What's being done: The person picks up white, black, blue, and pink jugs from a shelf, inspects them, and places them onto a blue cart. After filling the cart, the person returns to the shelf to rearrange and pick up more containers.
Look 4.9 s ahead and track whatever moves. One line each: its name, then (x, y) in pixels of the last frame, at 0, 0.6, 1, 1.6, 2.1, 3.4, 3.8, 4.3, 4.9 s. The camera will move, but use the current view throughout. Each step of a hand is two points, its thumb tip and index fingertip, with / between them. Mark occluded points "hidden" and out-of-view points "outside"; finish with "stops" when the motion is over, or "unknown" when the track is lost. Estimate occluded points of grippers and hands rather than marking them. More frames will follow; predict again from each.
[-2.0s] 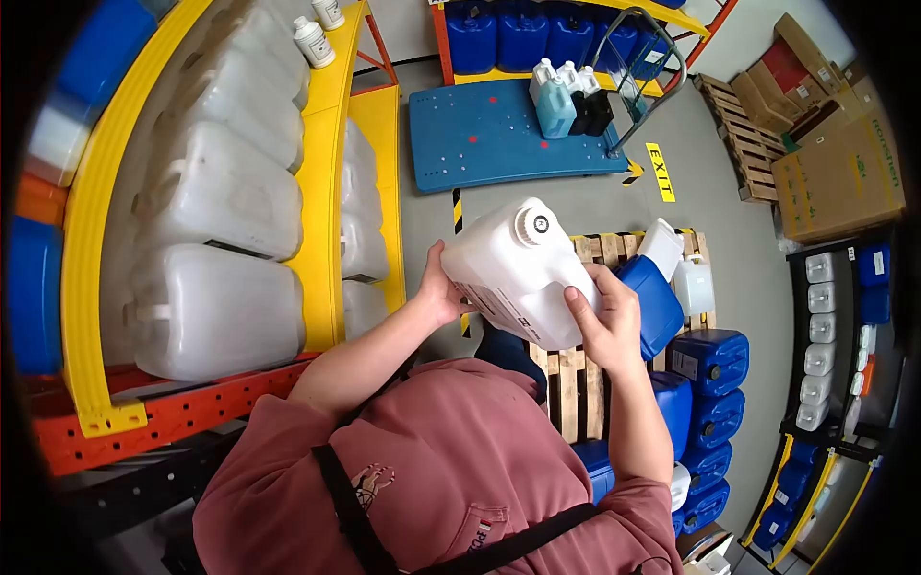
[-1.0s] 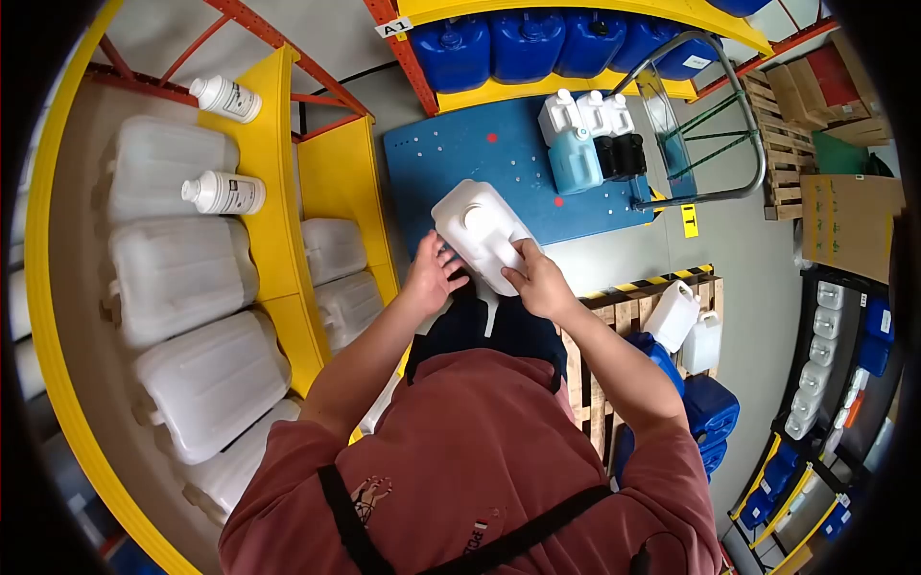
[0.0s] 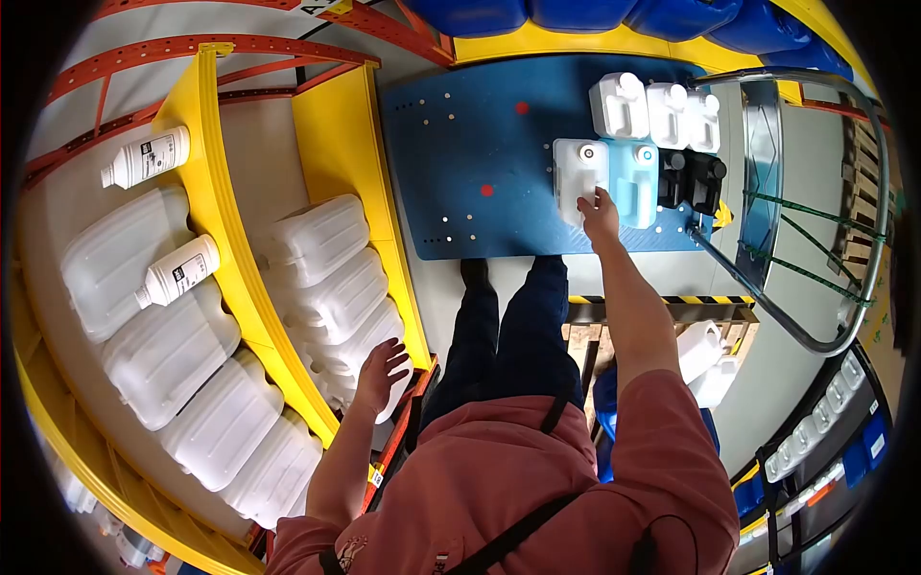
left hand: (385, 347)/(396, 341) (389, 387)/(396, 378) (385, 432)/(391, 423) (436, 494)/(443, 487) (505, 500)/(513, 493) outside outside outside outside
right hand: (578, 200)/(589, 189) (587, 239)/(610, 214) (536, 314)/(553, 284) (357, 509)/(350, 504) (400, 549)/(400, 547) outside outside outside outside

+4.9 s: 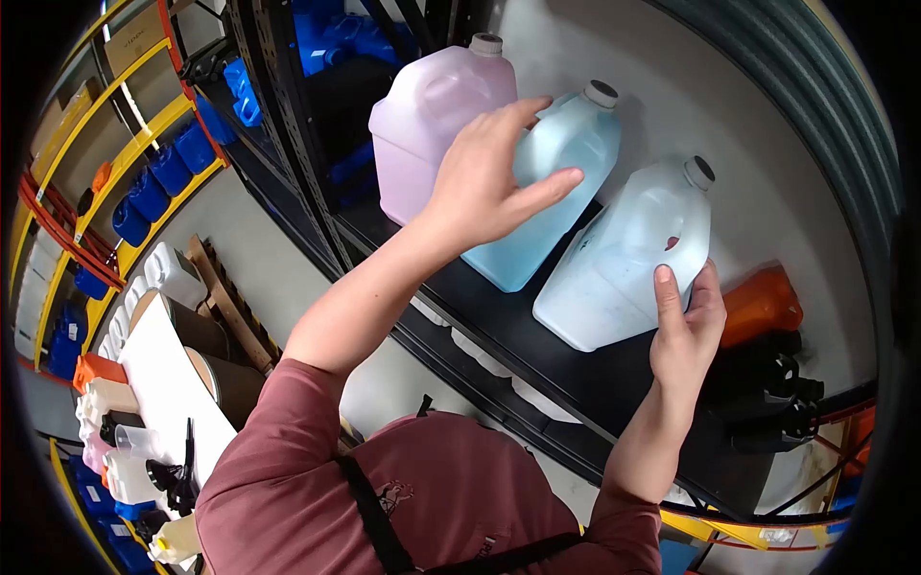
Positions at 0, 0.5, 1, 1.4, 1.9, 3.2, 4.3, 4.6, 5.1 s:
large white jug with teal-marked cap: (627, 259) (657, 287) (698, 429) (691, 548) outside outside outside stops
light blue jug: (550, 187) (529, 193) (510, 198) stops
left hand: (570, 181)/(551, 117) (552, 178)/(534, 115) (615, 420)/(612, 383) (679, 521)/(682, 506) (702, 565)/outside outside outside stops
right hand: (661, 269)/(670, 253) (712, 310)/(716, 291) (752, 532)/(748, 498) outside outside outside outside outside outside

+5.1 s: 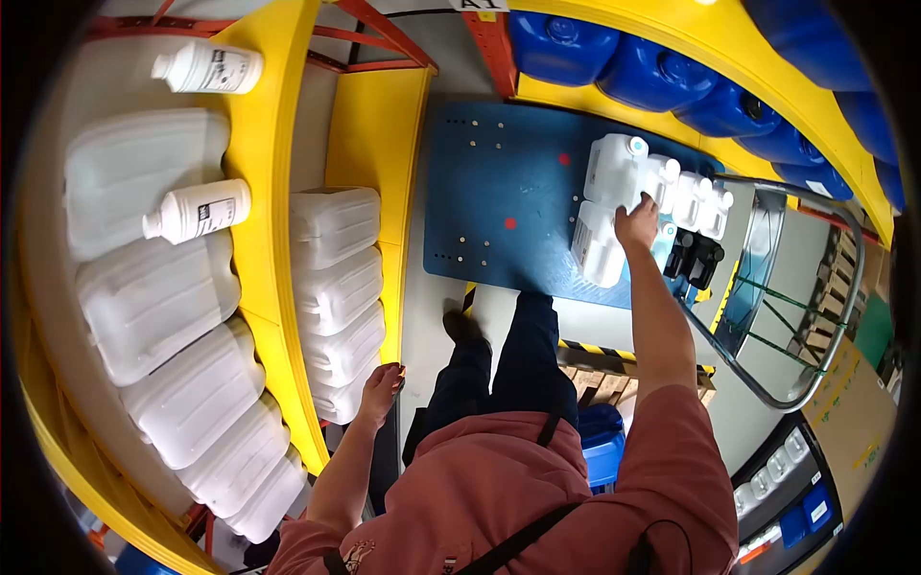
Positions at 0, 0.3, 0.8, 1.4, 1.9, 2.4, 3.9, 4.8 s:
left hand: (394, 369)/(400, 366) (374, 400)/(377, 393) (371, 467)/(375, 463) (433, 506)/(442, 501) (469, 540)/(479, 535) (403, 560)/(406, 557) outside outside
right hand: (622, 209)/(643, 194) (551, 307)/(562, 280) (360, 426)/(352, 408) (344, 513)/(341, 509) outside outside outside outside

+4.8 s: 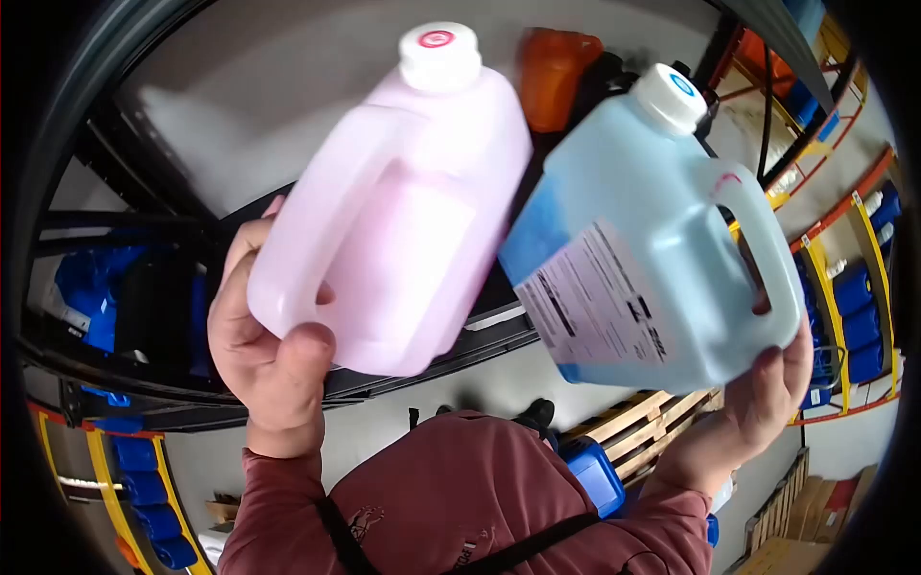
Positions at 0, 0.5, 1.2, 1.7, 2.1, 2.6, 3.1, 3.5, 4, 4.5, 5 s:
light blue jug: (651, 252) (693, 359) (731, 330) (772, 311) (784, 291) (787, 284) (774, 288) (773, 288) (773, 288) (773, 288) hidden
pink jug: (396, 208) (617, 295) (709, 299) (760, 283) (773, 253) (769, 245) (766, 266) (768, 286) (768, 298) stops
left hand: (333, 342)/(322, 279) (597, 343)/(609, 308) (718, 295)/(711, 296) (768, 281)/(761, 283) (781, 250)/(777, 253) (775, 242)/(769, 244) (772, 266)/(764, 263) (776, 284)/(766, 279) (775, 298)/(770, 294) (778, 275)/(771, 275) (752, 241)/(743, 243)
right hand: (768, 366)/(771, 285) (708, 407)/(732, 383) (734, 331)/(740, 337) (780, 308)/(779, 314) (794, 292)/(793, 296) (795, 280)/(792, 287) (780, 285)/(778, 293) (785, 288)/(785, 291) (781, 303)/(780, 304) (784, 298)/(781, 299) (782, 254)/(779, 253)

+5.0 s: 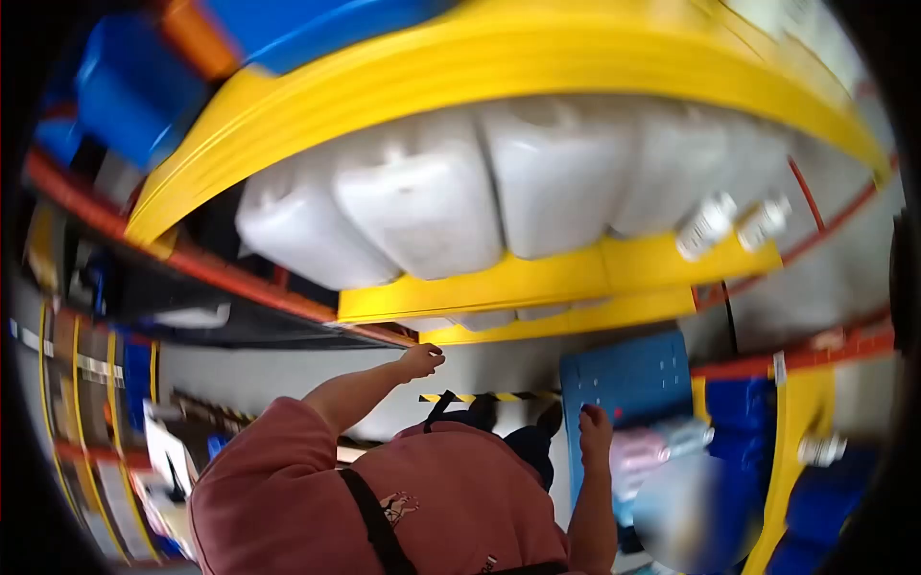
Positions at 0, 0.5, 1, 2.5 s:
left hand: (445, 361)/(441, 357) (366, 455)/(367, 456) (308, 474)/(313, 476) (118, 254)/(120, 245)
right hand: (582, 417)/(584, 410) (438, 359)/(434, 351) (232, 385)/(227, 377) (122, 242)/(131, 225)

